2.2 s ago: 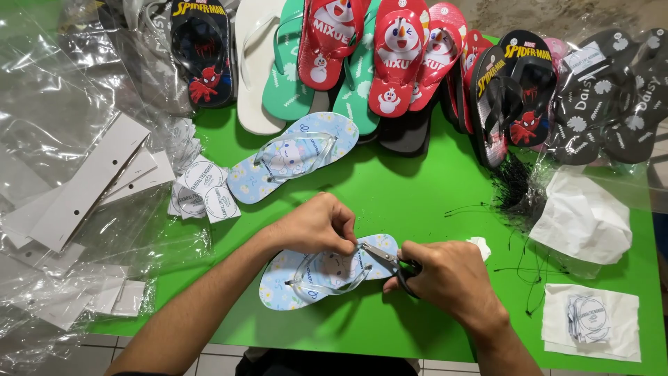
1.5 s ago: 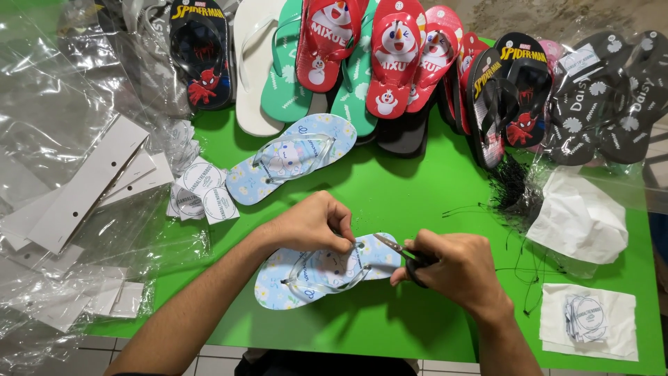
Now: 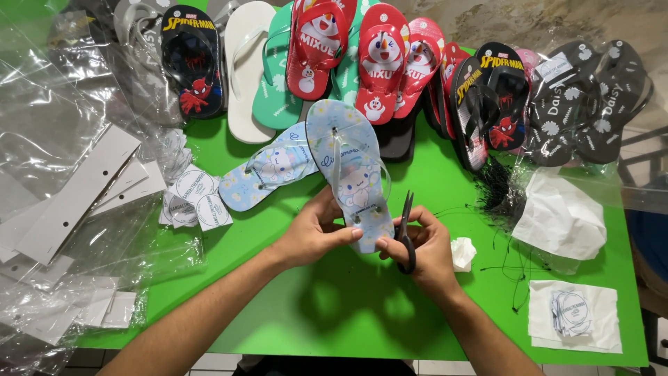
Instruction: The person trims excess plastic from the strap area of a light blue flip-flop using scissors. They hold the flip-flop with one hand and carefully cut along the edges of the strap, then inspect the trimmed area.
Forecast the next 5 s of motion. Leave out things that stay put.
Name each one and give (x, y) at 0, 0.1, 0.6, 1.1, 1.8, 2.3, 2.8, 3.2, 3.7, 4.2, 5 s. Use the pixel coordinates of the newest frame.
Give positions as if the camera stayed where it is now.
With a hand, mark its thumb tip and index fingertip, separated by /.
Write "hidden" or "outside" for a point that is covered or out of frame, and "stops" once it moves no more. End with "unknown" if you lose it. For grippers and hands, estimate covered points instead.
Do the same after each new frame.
light blue cartoon flip-flop: (351, 178) (348, 181) (345, 184) (340, 180) (339, 178) (340, 179) (340, 185) (349, 190) (336, 178) stops
black-handled scissors: (404, 232) (404, 233) (383, 256) (395, 243) (390, 257) (390, 252) (391, 249) (393, 251) (390, 259) (393, 257) (391, 251)
left hand: (362, 234)/(361, 189) (361, 230)/(362, 193) (364, 227)/(351, 195) (343, 226)/(334, 187) (350, 227)/(339, 190) (357, 226)/(340, 186) (362, 232)/(342, 193) (357, 237)/(320, 210) (352, 224)/(333, 191) (351, 226)/(334, 189) (357, 229)/(338, 205)
right hand: (375, 243)/(393, 224) (375, 244)/(392, 226) (356, 264)/(371, 242) (375, 259)/(383, 242) (376, 269)/(384, 263) (376, 260)/(382, 259) (378, 255)/(388, 261) (381, 254)/(394, 264) (376, 279)/(390, 263) (377, 269)/(388, 261) (384, 259)/(386, 260)

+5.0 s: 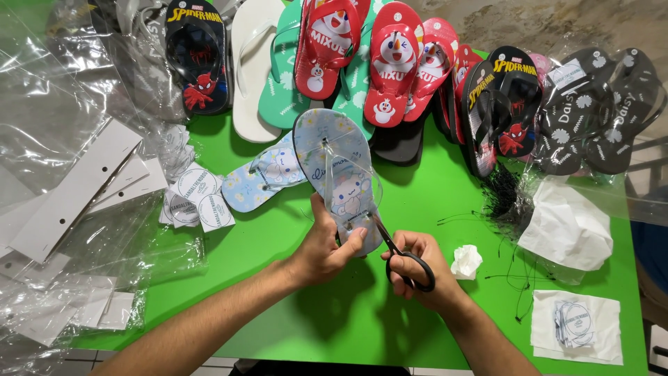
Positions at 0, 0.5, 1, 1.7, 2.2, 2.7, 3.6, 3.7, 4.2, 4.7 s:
light blue cartoon flip-flop: (340, 181) (344, 182) (347, 174) (382, 220) (383, 225) (383, 218) (382, 220) (383, 221) (377, 226) (346, 234)
black-handled scissors: (397, 253) (398, 255) (418, 242) (415, 252) (414, 264) (427, 240) (427, 238) (440, 230) (424, 246) (428, 259)
left hand: (363, 229)/(344, 204) (363, 232)/(353, 198) (353, 222)/(346, 179) (381, 265)/(380, 239) (375, 243)/(372, 247) (375, 238)/(370, 243) (377, 239)/(378, 247) (380, 240)/(381, 250) (368, 239)/(369, 246) (343, 233)/(333, 241)
right hand: (390, 260)/(391, 261) (387, 264)/(395, 261) (399, 252)/(407, 244) (382, 263)/(406, 236) (379, 276)/(402, 250) (392, 241)/(422, 226) (392, 243)/(423, 224) (407, 229)/(436, 218) (389, 248)/(420, 229) (390, 261)/(434, 240)

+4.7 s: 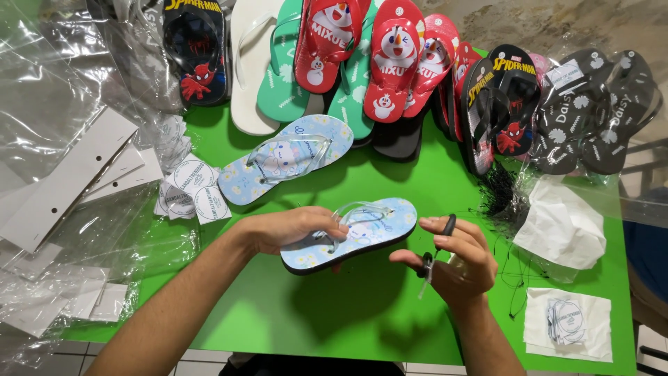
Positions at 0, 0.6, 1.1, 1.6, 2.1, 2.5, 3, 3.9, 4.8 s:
light blue cartoon flip-flop: (350, 234) (364, 215) (338, 228) stops
black-handled scissors: (433, 260) (431, 273) (397, 260) (396, 255) (395, 257) stops
left hand: (346, 233)/(336, 241) (321, 235)/(362, 178) (374, 268)/(342, 211) (374, 266)/(337, 214) (373, 267)/(338, 215) (372, 267)/(338, 216) (373, 267)/(338, 216) (373, 269)/(339, 218) (378, 269)/(342, 221)
right hand: (394, 262)/(440, 242) (404, 253)/(440, 255) (386, 254)/(404, 241) (390, 250)/(398, 241) (387, 258)/(399, 246) (385, 261)/(399, 248) (389, 257)/(402, 252) (377, 264)/(400, 250) (391, 263)/(399, 254)

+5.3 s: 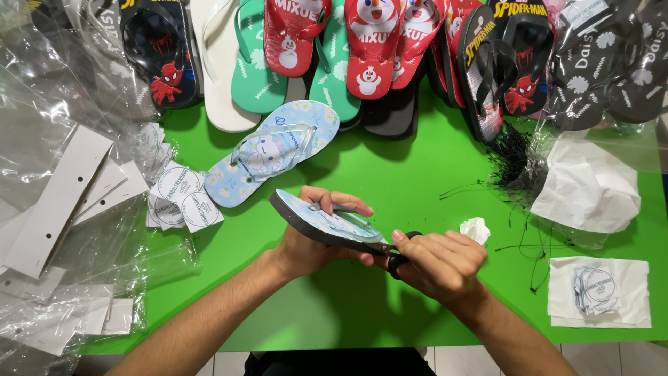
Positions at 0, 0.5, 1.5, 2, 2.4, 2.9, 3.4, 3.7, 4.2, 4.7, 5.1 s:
light blue cartoon flip-flop: (329, 222) (329, 223) (332, 222) (332, 225) (333, 230) (322, 257) (322, 258) (323, 246) (325, 254) (325, 254) (321, 240)
black-handled scissors: (390, 250) (390, 252) (392, 251) (390, 253) (392, 256) (389, 265) (386, 267) (391, 260) (387, 266) (389, 267) (386, 255)
left hand: (373, 261)/(333, 213) (368, 262)/(327, 216) (371, 259)/(328, 216) (372, 262)/(329, 216) (370, 271)/(339, 215) (357, 294)/(376, 250) (358, 293)/(366, 266) (354, 277)/(342, 239) (353, 238)/(324, 245) (343, 232)/(321, 247) (350, 262)/(319, 236)
right hand: (399, 245)/(395, 241) (388, 253)/(397, 238) (384, 251)/(401, 244) (383, 254)/(396, 238) (374, 257)/(396, 252) (381, 263)/(390, 255) (381, 268)/(387, 252) (385, 263)/(395, 246) (379, 275)/(392, 250) (383, 271)/(393, 253) (383, 257)/(388, 242)

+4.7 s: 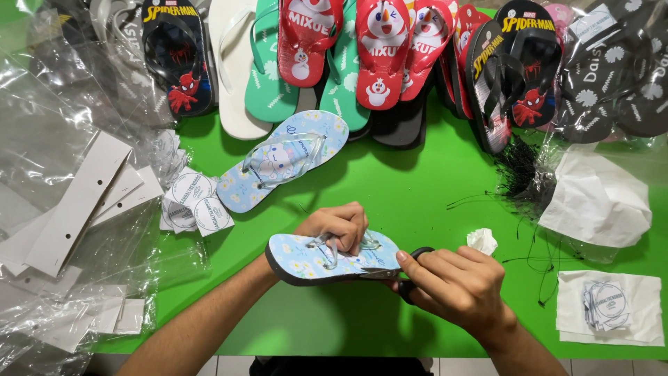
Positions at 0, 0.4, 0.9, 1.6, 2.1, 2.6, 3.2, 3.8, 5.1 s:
light blue cartoon flip-flop: (334, 258) (331, 244) stops
black-handled scissors: (397, 273) (394, 261) stops
left hand: (352, 237)/(330, 251) (358, 266)/(328, 240) (343, 252)/(325, 242) (351, 228)/(329, 241) (348, 241)/(328, 240) (347, 242)/(329, 240) (348, 244)/(329, 240) (340, 238)/(331, 243) (356, 234)/(331, 240)
right hand: (391, 276)/(401, 259) (391, 263)/(396, 247) (403, 257)/(396, 246) (391, 263)/(399, 242) (408, 247)/(403, 246) (405, 249)/(400, 248) (405, 248)/(401, 249) (401, 251)/(399, 250) (397, 250)/(395, 243)

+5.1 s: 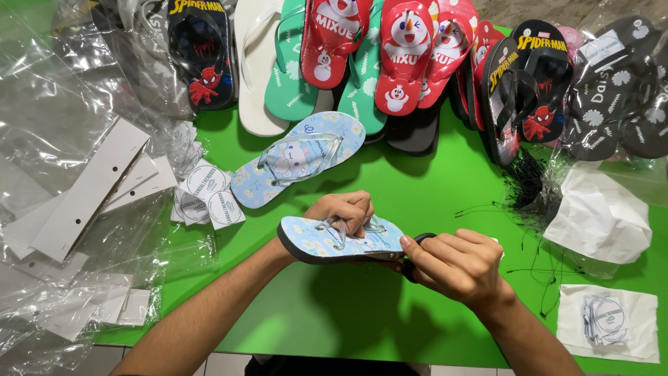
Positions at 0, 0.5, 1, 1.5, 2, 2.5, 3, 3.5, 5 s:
left hand: (364, 231)/(339, 235) (365, 239)/(338, 237) (367, 231)/(341, 237) (364, 228)/(334, 227) (367, 230)/(339, 234) (367, 229)/(333, 226) (365, 238)/(338, 234) (367, 225)/(342, 235) (374, 243)/(338, 232)
right hand: (406, 248)/(404, 241) (414, 251)/(405, 246) (398, 261)/(407, 242) (402, 258)/(406, 241) (403, 257)/(406, 241) (408, 256)/(405, 240) (412, 246)/(404, 246) (407, 255)/(404, 240) (403, 255)/(402, 241)

